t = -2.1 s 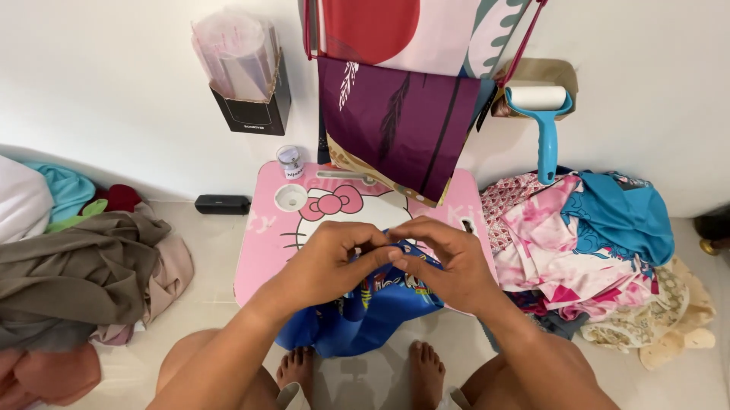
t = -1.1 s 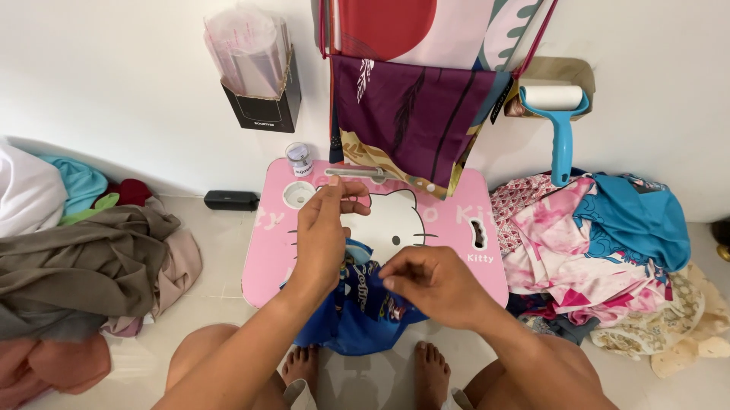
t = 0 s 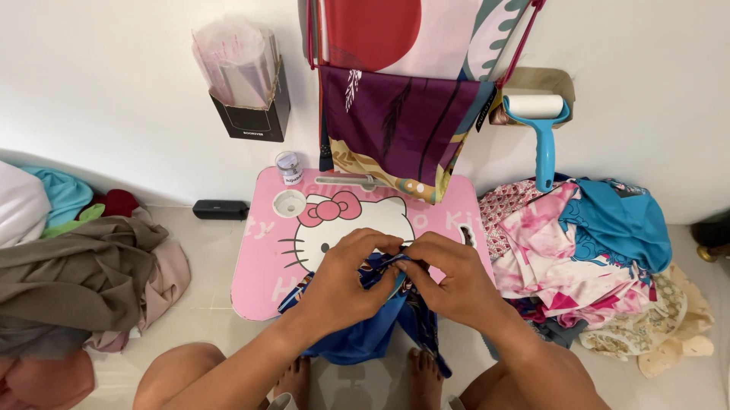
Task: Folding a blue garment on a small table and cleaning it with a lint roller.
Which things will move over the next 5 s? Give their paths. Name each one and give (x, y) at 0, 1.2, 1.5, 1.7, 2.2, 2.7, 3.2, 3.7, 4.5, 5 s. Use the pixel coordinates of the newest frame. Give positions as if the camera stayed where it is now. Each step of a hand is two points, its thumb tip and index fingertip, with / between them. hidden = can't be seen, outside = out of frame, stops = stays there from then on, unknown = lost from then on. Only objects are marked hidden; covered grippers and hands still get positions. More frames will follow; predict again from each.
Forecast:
blue coffee-print garment: (367, 319) (357, 318) (356, 321) (355, 322) (355, 323) (357, 327) (357, 330) (446, 313) (429, 298) (411, 293)
left hand: (394, 271)/(403, 246) (393, 263)/(397, 262) (394, 267)/(398, 263) (397, 270)/(401, 269) (399, 271)/(403, 269) (394, 270)/(391, 266) (384, 280)/(390, 279) (360, 321)/(356, 315) (270, 251)/(260, 262) (240, 250)/(244, 228)
right hand: (402, 258)/(399, 266) (409, 259)/(406, 240) (411, 258)/(406, 246) (412, 258)/(406, 248) (409, 260)/(407, 249) (397, 275)/(398, 252) (417, 268)/(419, 253) (567, 258)/(595, 250) (663, 237)/(691, 230) (654, 228)/(680, 225)

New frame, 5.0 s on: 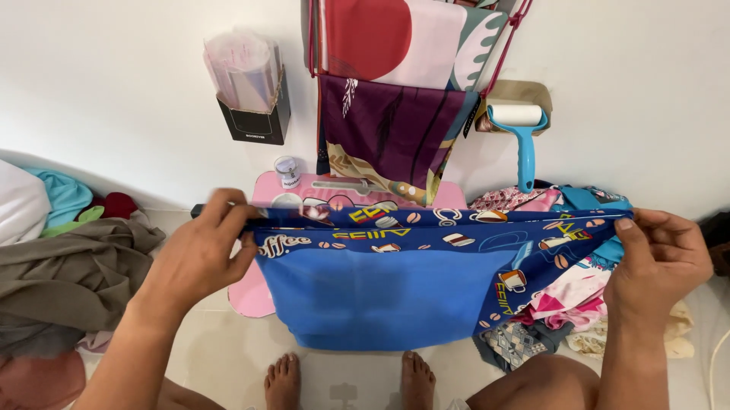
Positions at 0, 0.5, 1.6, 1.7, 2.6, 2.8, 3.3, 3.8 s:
blue coffee-print garment: (405, 276) (395, 282) (391, 308) (391, 313) (406, 314) (401, 305) (383, 300) (378, 295)
left hand: (247, 234)/(251, 214) (235, 239)/(248, 241) (201, 230)/(224, 229) (198, 232)/(222, 231) (223, 247)/(230, 243) (204, 243)/(220, 236) (198, 226)/(200, 227) (185, 215)/(179, 210)
right hand: (623, 217)/(644, 213) (606, 214)/(630, 212) (614, 259)/(655, 256) (609, 265)/(653, 264) (628, 241)/(660, 238) (624, 239)/(653, 225) (598, 241)/(611, 225) (627, 240)/(633, 237)

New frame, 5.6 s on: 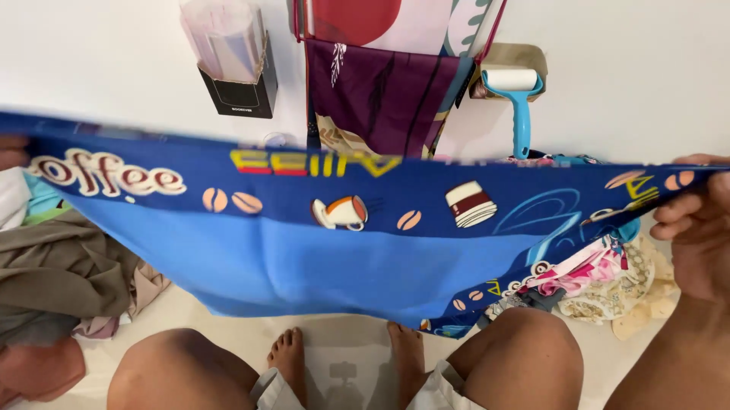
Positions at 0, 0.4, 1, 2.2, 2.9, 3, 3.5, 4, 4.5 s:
blue coffee-print garment: (348, 233) (358, 198) (354, 247) (362, 284) (353, 248) (352, 238) (350, 226) (350, 233) (352, 234)
right hand: (717, 180)/(685, 163) (611, 121)/(620, 120) (445, 205)/(447, 203) (613, 247)/(615, 242) (456, 207)/(460, 204) (454, 198)/(456, 195) (455, 175)/(456, 171) (450, 187)/(452, 183) (474, 218)/(475, 214)

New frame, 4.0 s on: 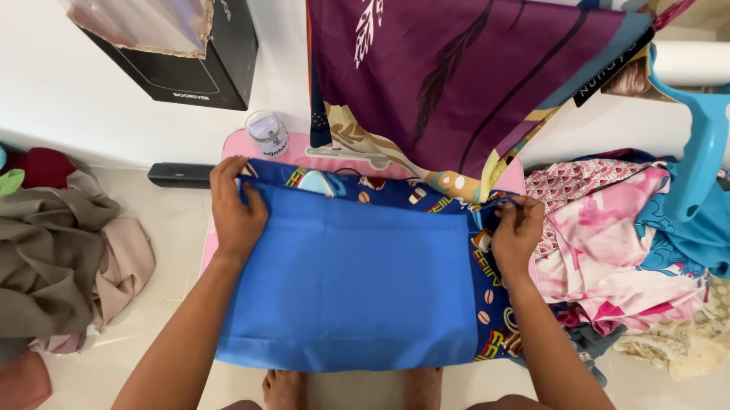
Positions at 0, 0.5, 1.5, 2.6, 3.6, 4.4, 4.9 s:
blue coffee-print garment: (367, 273) (371, 286) (372, 294) (366, 285) (369, 285) (366, 272) (363, 277)
left hand: (243, 185)/(244, 160) (210, 259)/(217, 250) (233, 318)/(233, 311) (211, 298)/(220, 289) (269, 269)/(258, 234) (278, 244)/(256, 204) (257, 242)/(231, 205)
right hand: (512, 204)/(517, 200) (550, 268)/(553, 263) (518, 306)/(511, 301) (523, 304)/(513, 297) (478, 262)/(483, 240) (464, 244)/(481, 209) (462, 250)/(481, 214)

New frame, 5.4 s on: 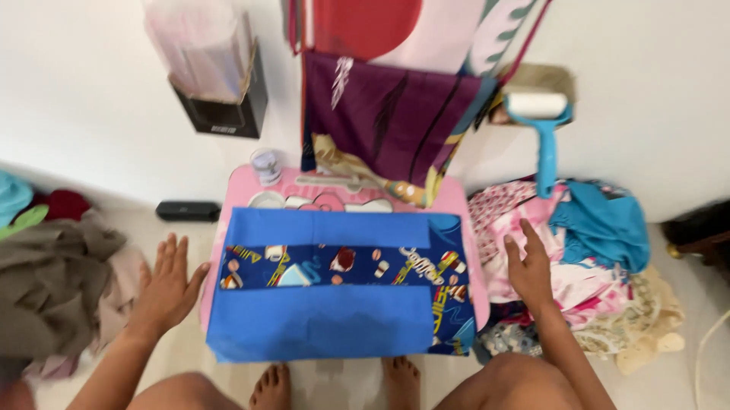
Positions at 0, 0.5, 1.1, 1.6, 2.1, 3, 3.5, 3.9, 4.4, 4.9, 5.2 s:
blue-handled lint roller: (544, 129) (546, 125) (470, 150) (359, 226) (458, 232) (285, 229) (460, 242) (384, 249) (267, 256) (423, 250) (468, 246)
left hand: (208, 263)/(184, 238) (282, 237)/(268, 214) (274, 270)/(265, 244) (275, 271)/(270, 245) (273, 263)/(266, 242) (236, 261)/(237, 239) (225, 270)/(232, 237) (218, 264)/(217, 229) (225, 276)/(216, 239) (219, 279)/(232, 237) (221, 279)/(232, 238)
right hand: (510, 239)/(522, 219) (536, 150)/(559, 139) (485, 179)/(489, 157) (368, 229)/(364, 219) (472, 237)/(466, 225) (307, 234)/(294, 222) (480, 249)/(470, 234) (403, 254)/(392, 240) (288, 260)/(275, 249) (445, 254)/(433, 242) (489, 250)/(481, 237)

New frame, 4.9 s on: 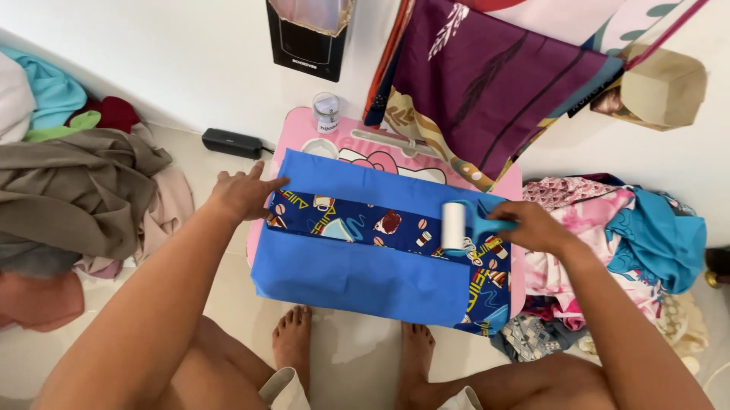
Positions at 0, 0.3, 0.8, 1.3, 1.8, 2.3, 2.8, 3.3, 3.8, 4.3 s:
blue-handled lint roller: (474, 225) (519, 231) (494, 207) (431, 196) (307, 164) (343, 204) (289, 192) (294, 172) (379, 187) (522, 230)
left hand: (269, 215)/(286, 176) (270, 215)/(284, 177) (269, 217)/(281, 175) (274, 210)/(282, 174) (258, 194)/(252, 169) (251, 184)/(252, 170) (250, 181)/(249, 165) (262, 192)/(257, 182) (278, 209)/(288, 178) (271, 211)/(282, 181)
right hand: (499, 234)/(488, 220) (543, 239)/(535, 224) (515, 213)/(508, 200) (450, 204)/(443, 188) (327, 173)/(316, 158) (362, 208)/(345, 196) (313, 197)/(294, 184) (316, 178)/(301, 166) (401, 194)/(385, 180) (542, 239)/(532, 223)

